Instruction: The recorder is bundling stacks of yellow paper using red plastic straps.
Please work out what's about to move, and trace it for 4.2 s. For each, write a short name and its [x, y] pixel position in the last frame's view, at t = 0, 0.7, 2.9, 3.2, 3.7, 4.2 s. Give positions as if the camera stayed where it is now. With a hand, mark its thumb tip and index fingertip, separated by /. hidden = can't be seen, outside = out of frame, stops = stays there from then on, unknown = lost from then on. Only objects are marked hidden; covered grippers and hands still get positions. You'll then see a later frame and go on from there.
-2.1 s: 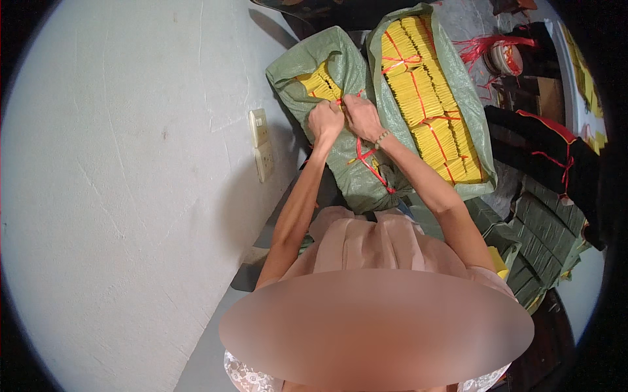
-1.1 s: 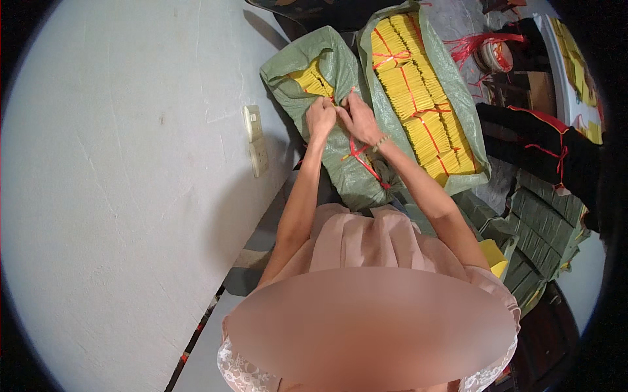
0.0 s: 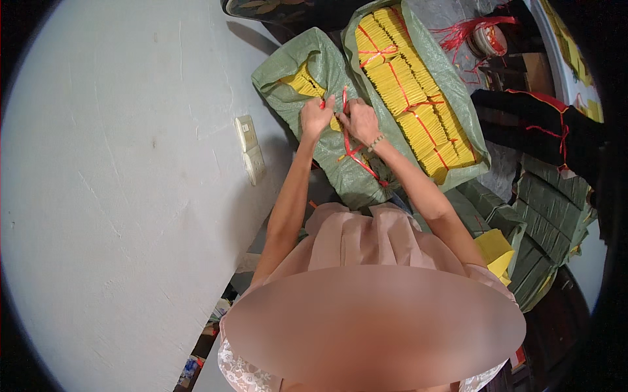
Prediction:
long red plastic strap: [345, 122] [346, 122] [312, 123] [305, 124] [344, 118] [344, 123]
left hand: [333, 99]/[322, 113] [330, 117]/[326, 122] [310, 127]/[313, 131] [297, 131]/[300, 139] [324, 111]/[322, 116] [339, 105]/[337, 110]
right hand: [339, 114]/[352, 109] [344, 127]/[351, 131] [323, 107]/[328, 104] [324, 108]/[330, 105] [345, 120]/[354, 118] [347, 119]/[344, 121]

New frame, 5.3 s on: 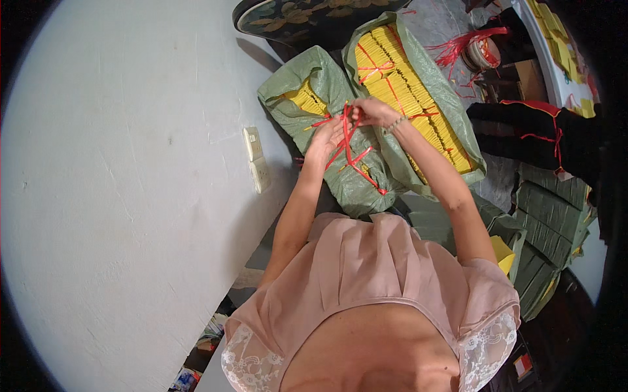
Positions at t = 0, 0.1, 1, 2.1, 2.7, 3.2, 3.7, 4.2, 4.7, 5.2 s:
long red plastic strap: [347, 125] [351, 115] [342, 75] [343, 64] [354, 50] [312, 76] [318, 78] [304, 90] [317, 73] [324, 62]
left hand: [338, 115]/[345, 116] [337, 114]/[345, 115] [325, 78]/[317, 91] [358, 152]/[364, 136] [351, 96]/[346, 85] [315, 73]/[326, 80] [313, 69]/[321, 75] [328, 115]/[293, 106] [321, 115]/[284, 110] [294, 85]/[275, 70]
right hand: [350, 101]/[351, 110] [351, 89]/[352, 95] [335, 48]/[328, 51] outside outside [477, 14]/[465, 16] [322, 89]/[326, 88] [309, 92]/[313, 94] [316, 75]/[316, 78] [323, 64]/[322, 67]

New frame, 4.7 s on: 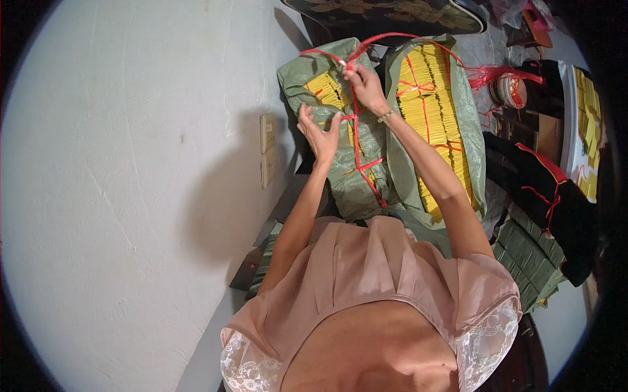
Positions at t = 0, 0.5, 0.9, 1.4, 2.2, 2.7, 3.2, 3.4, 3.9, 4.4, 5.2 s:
long red plastic strap: [349, 71] [360, 60] [351, 51] [344, 56] [325, 53] [340, 56] [336, 55] [334, 58] [333, 52] [324, 54] [370, 44]
left hand: [342, 116]/[304, 102] [321, 76]/[305, 56] [308, 38]/[315, 36] [304, 40]/[308, 38] [311, 45]/[311, 41] [331, 51]/[332, 46] [332, 91]/[307, 69] [342, 89]/[312, 64] [343, 87]/[316, 63] unknown
right hand: [349, 73]/[346, 75] [358, 63]/[356, 65] [330, 69]/[348, 55] [328, 67]/[343, 60] [308, 67]/[319, 56] [332, 69]/[329, 57] [328, 68]/[329, 59] [327, 67]/[328, 62] [328, 64]/[328, 59] [318, 70]/[326, 63] [357, 42]/[354, 46]

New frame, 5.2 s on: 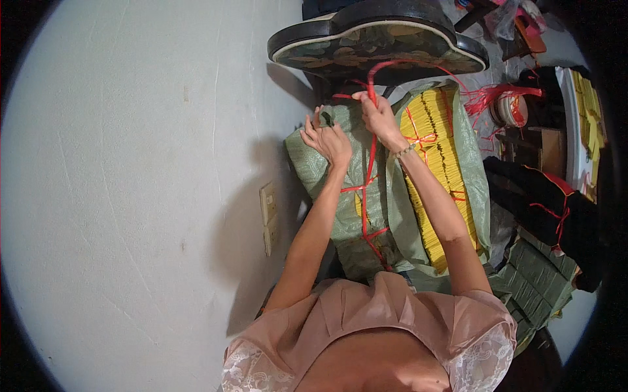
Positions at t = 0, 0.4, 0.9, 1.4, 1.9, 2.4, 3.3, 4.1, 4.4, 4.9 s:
green woven sack of yellow paper: [348, 186] [348, 189] [345, 189] [351, 189] [342, 186] [346, 188] [344, 187] [350, 194] [346, 193] [347, 199]
long red plastic strap: [372, 98] [354, 110] [331, 115] [360, 168] [342, 132] [308, 124] [332, 164] [344, 161] [344, 159] [346, 169]
left hand: [336, 123]/[324, 112] [334, 128]/[336, 114] [333, 137]/[342, 118] [335, 125]/[336, 118] [331, 113]/[333, 111] [336, 114]/[336, 114] [331, 107]/[326, 114] [327, 105]/[334, 118] [322, 103]/[321, 113] [325, 112]/[333, 124]
right hand: [359, 98]/[355, 100] [335, 84]/[334, 86] [305, 115]/[303, 119] [291, 142]/[284, 136] [310, 153]/[309, 148] [288, 122]/[293, 120] [339, 188]/[337, 199] [364, 128]/[355, 150] [340, 179]/[342, 188] [351, 192]/[352, 199]

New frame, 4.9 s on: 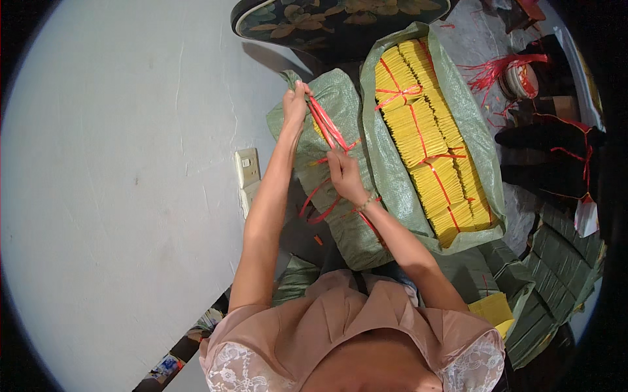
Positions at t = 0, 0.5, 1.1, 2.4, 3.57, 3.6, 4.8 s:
long red plastic strap: [327, 132] [337, 135] [335, 122] [332, 110] [320, 113] stops
right hand: [331, 153]/[335, 163] [361, 136]/[356, 157] [337, 129]/[350, 137] [326, 105]/[339, 94] [316, 117]/[325, 114] [317, 118]/[326, 113] [328, 100]/[328, 99]

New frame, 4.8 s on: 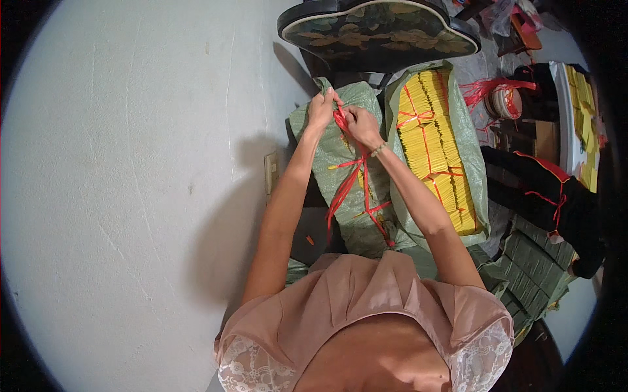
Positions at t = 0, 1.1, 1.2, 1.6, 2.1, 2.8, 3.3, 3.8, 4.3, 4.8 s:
long red plastic strap: [341, 120] [353, 127] [356, 122] [375, 99] [395, 99] [387, 114] [373, 115] [372, 117] [361, 106] [348, 87]
right hand: [349, 112]/[348, 111] [353, 102]/[359, 106] [361, 91]/[365, 101] [409, 62]/[402, 67] [464, 66]/[465, 53] [365, 115]/[372, 111] [347, 121]/[350, 117] [357, 118]/[362, 116] [350, 89]/[358, 93] [331, 67]/[340, 71]

